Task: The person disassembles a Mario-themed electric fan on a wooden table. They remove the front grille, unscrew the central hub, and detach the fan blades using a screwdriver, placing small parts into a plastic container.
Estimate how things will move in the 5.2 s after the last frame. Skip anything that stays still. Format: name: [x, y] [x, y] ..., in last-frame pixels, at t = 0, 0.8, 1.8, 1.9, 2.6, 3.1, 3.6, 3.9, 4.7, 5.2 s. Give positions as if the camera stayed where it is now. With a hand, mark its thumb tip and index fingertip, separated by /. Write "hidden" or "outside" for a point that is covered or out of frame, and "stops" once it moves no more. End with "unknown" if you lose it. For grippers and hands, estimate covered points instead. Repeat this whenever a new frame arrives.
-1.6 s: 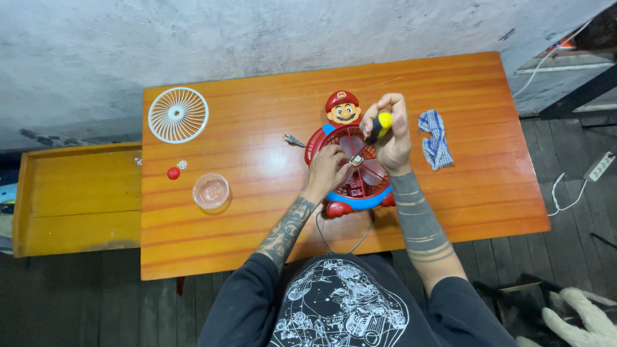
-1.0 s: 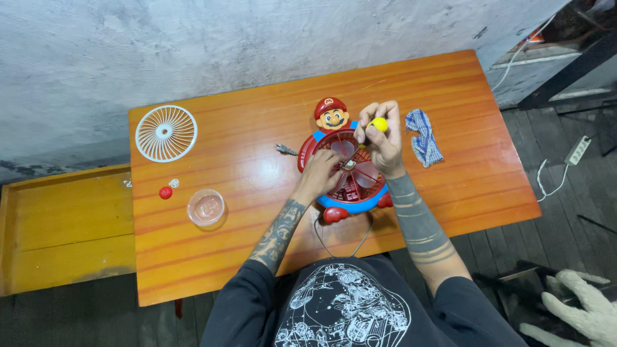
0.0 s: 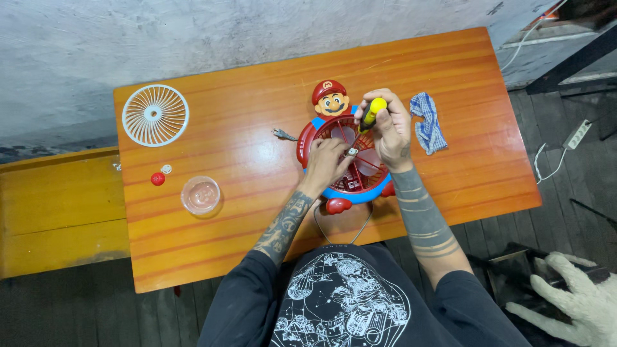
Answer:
red and blue Mario electric fan: [345, 159] [343, 157] [274, 130] stops
yellow and black screwdriver: [368, 119] [361, 118] [534, 128] [539, 141] [395, 153] [354, 152] [355, 141] stops
small white hub piece: [353, 151] [352, 152] [393, 153] [404, 158] [373, 158] [348, 158] [351, 156] stops
left hand: [352, 157]/[349, 149] [353, 157]/[348, 150] [395, 160]/[392, 151] [405, 163]/[403, 154] [374, 165]/[371, 156] [351, 165]/[347, 154] [351, 160]/[349, 147] [351, 160]/[350, 147] [355, 159]/[351, 145] [357, 160]/[352, 150]
right hand: [382, 111]/[368, 100] [374, 114]/[376, 99] [586, 128]/[568, 108] [585, 129]/[570, 108] [407, 175]/[414, 167] [364, 184]/[361, 171] [364, 158]/[356, 156] [362, 159]/[356, 158] [366, 151]/[360, 155] [366, 158]/[363, 150]

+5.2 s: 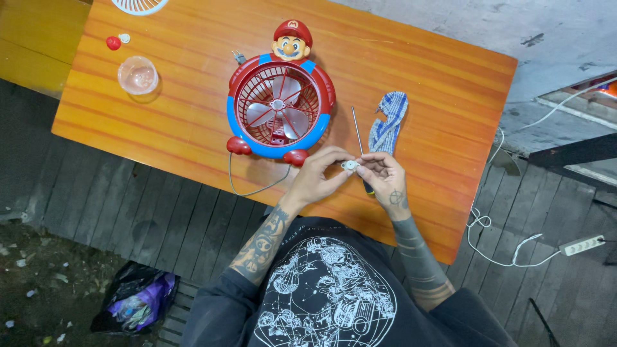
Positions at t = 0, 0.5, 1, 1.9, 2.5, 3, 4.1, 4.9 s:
small white hub piece: [350, 166] [349, 165] [342, 174] [332, 183] [331, 184] [328, 180] [330, 186] [330, 197]
left hand: [350, 172]/[351, 160] [347, 171]/[349, 157] [337, 185]/[336, 161] [321, 188]/[323, 177] [324, 186]/[323, 183] [321, 182]/[322, 179] [325, 179]/[320, 179] [328, 182]/[327, 184]
right hand: [362, 170]/[364, 159] [357, 175]/[359, 158] [346, 179]/[346, 169] [334, 189]/[335, 181] [331, 190]/[333, 182] [334, 186]/[335, 184] [335, 187]/[338, 184] [326, 199]/[326, 197]

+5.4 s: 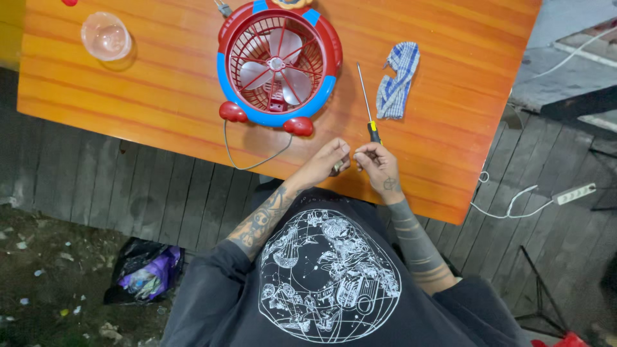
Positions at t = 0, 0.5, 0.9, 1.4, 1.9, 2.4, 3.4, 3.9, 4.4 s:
small white hub piece: [337, 167] hidden hidden hidden [91, 42] [78, 33] outside [54, 3] [49, 0]
round red cap: [69, 2] [69, 2] [69, 2] [69, 2] [69, 2] [69, 2] [69, 2] outside outside
left hand: [346, 147]/[346, 156] [282, 157]/[285, 162] [170, 128]/[174, 134] [110, 89]/[116, 92] [72, 9]/[75, 12] outside outside outside outside
right hand: [359, 155]/[358, 151] [307, 164]/[306, 160] [213, 127]/[213, 123] [157, 66]/[160, 66] [109, 9]/[113, 5] [103, 8]/[103, 3] outside outside outside

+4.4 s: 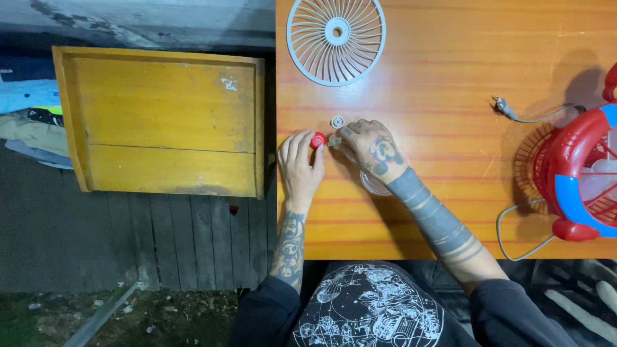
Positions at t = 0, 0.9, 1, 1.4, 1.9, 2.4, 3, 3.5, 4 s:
red and blue Mario electric fan: [590, 175] [590, 175] [590, 175] [590, 175] [590, 175] [603, 137] [529, 134] [473, 128] [551, 130]
small white hub piece: [334, 141] [329, 105] stops
round red cap: [317, 141] [320, 109] stops
left hand: [321, 145]/[312, 133] [404, 221]/[413, 212] [433, 229]/[445, 225] [549, 258]/[562, 251] [564, 212]/[561, 196] [554, 152]/[537, 133] [533, 168]/[520, 141] [505, 172]/[485, 148] [578, 185]/[581, 159]
right hand: [340, 147]/[341, 135] [438, 224]/[440, 221] [464, 236]/[465, 231] [567, 276]/[567, 270] outside [609, 194]/outside [521, 188]/[565, 146] [475, 189]/[472, 142] [553, 190]/[545, 151]

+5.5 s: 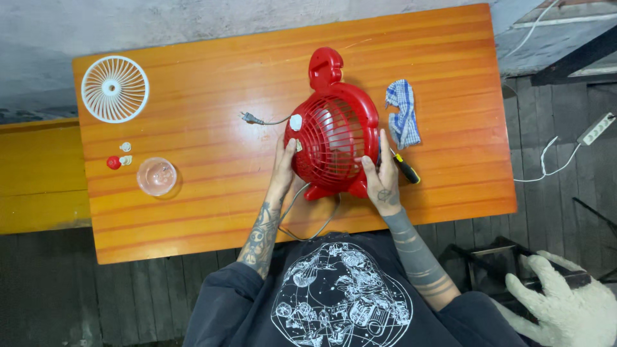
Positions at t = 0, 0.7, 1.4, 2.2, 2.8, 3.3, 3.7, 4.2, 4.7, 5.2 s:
red and blue Mario electric fan: [333, 137] [275, 138] [287, 127] [324, 129] [324, 129] [324, 129] [336, 130] [348, 138] [348, 144] [352, 144]
yellow and black screwdriver: [396, 157] [396, 157] [396, 157] [354, 142] [364, 135] [369, 135] [384, 148] [406, 158] [409, 165] [409, 175]
left hand: [292, 140]/[293, 127] [284, 158]/[247, 140] [317, 156]/[303, 130] [359, 164]/[367, 147] [360, 143]/[358, 129] [351, 153]/[349, 131] [333, 161]/[337, 139] [354, 163]/[362, 148] [362, 163]/[369, 150] [385, 186]/[391, 165]
right hand: [365, 158]/[383, 130] [335, 143]/[335, 127] [342, 153]/[345, 135] [366, 168]/[371, 154] [367, 139]/[370, 127] [369, 136]/[370, 112] [384, 152]/[390, 128] [403, 161]/[413, 138] [401, 169]/[412, 146] [404, 182]/[403, 164]

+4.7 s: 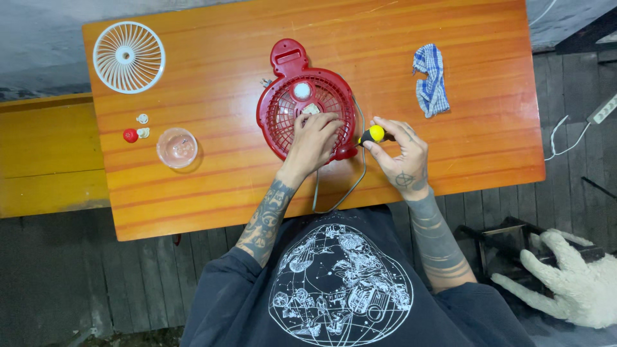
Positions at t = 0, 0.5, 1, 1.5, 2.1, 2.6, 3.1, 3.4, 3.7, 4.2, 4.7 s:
red and blue Mario electric fan: [306, 115] [309, 115] [309, 113] [307, 116] [271, 115] [271, 115] [271, 115] [271, 115] [271, 115] [271, 115] [303, 118]
yellow and black screwdriver: [368, 137] [366, 147] [365, 142] [360, 147] [391, 119] [354, 131] [308, 146] [299, 165] [314, 155] [353, 151] [361, 157]
left hand: [334, 138]/[341, 124] [354, 161]/[360, 138] [358, 155]/[362, 136] [358, 153]/[354, 138] [333, 190]/[330, 169] [318, 197]/[308, 177] [315, 198]/[305, 178] [317, 198]/[308, 178] [307, 194]/[306, 178] [352, 165]/[362, 128] [360, 165]/[351, 108]
right hand: [368, 142]/[377, 118] [370, 155]/[366, 136] [362, 147]/[371, 130] [349, 153]/[356, 130] [410, 116]/[442, 91] [369, 132]/[389, 103] [310, 156]/[317, 130] [297, 173]/[293, 150] [310, 163]/[310, 136] [348, 157]/[356, 141] [364, 166]/[360, 146]

